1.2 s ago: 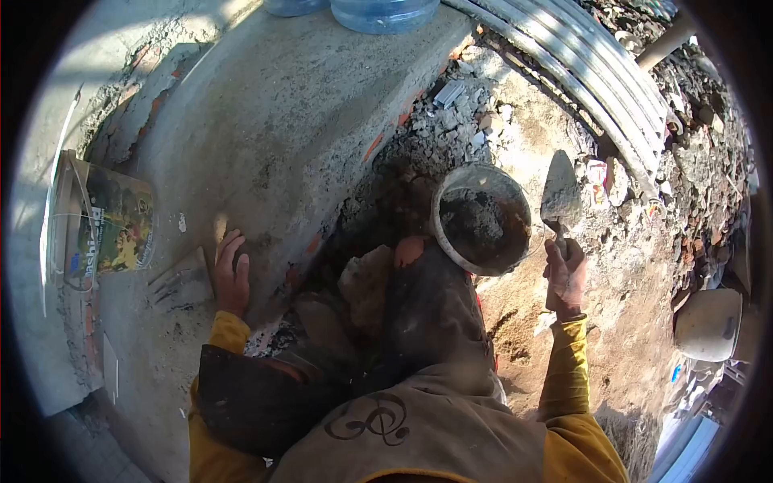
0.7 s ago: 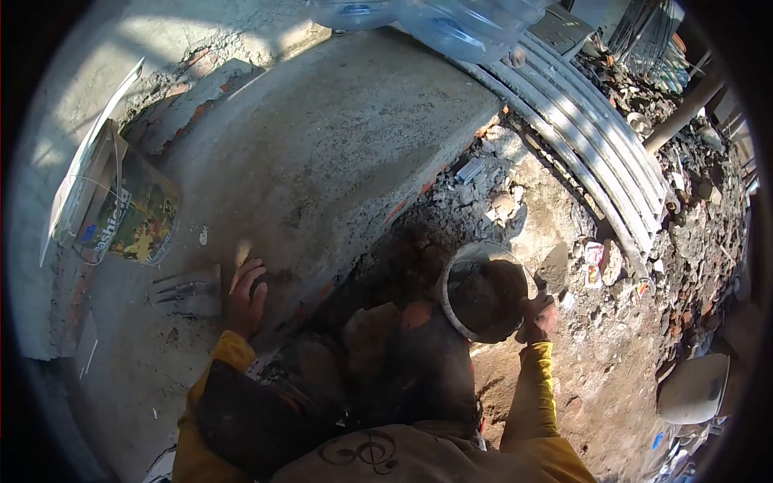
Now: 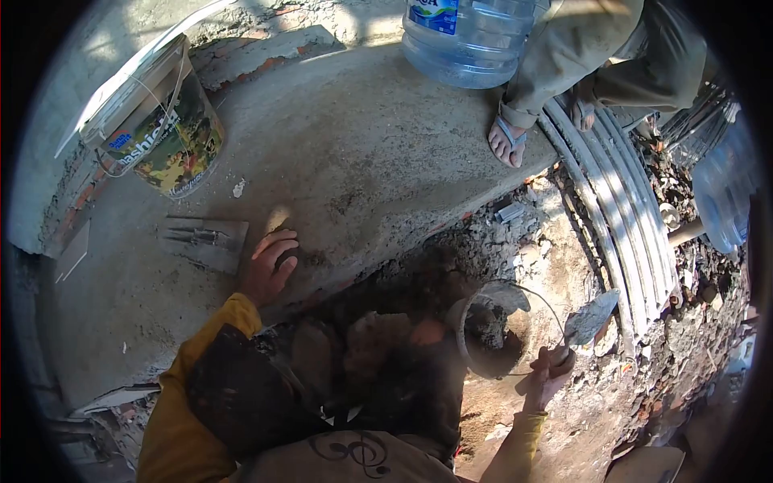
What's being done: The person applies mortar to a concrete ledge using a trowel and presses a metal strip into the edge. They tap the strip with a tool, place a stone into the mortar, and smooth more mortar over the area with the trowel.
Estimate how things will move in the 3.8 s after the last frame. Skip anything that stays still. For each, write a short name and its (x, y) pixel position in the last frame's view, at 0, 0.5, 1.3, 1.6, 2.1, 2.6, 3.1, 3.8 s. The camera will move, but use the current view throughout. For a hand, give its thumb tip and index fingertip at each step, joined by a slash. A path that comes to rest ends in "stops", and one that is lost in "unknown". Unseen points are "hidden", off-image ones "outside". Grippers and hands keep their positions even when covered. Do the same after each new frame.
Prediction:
pointed metal trowel: (585, 326) (496, 296) (455, 299) (436, 296) (586, 309) (543, 334) (553, 324) (576, 336)
grey mortar bucket with wire handle: (498, 330) (498, 330) (498, 330) (498, 330) (490, 330) (496, 340) (504, 360) (487, 331)
left hand: (295, 262)/(295, 245) (295, 261)/(294, 245) (297, 257)/(296, 243) (296, 258)/(298, 245) (298, 257)/(299, 243) (300, 257)/(300, 240) (301, 260)/(298, 240) (222, 369)/(226, 351)
right hand: (541, 352)/(559, 345) (469, 343)/(485, 331) (459, 336)/(472, 330) (447, 338)/(459, 329) (556, 337)/(559, 343) (535, 331)/(533, 344) (533, 342)/(527, 352) (543, 352)/(539, 356)

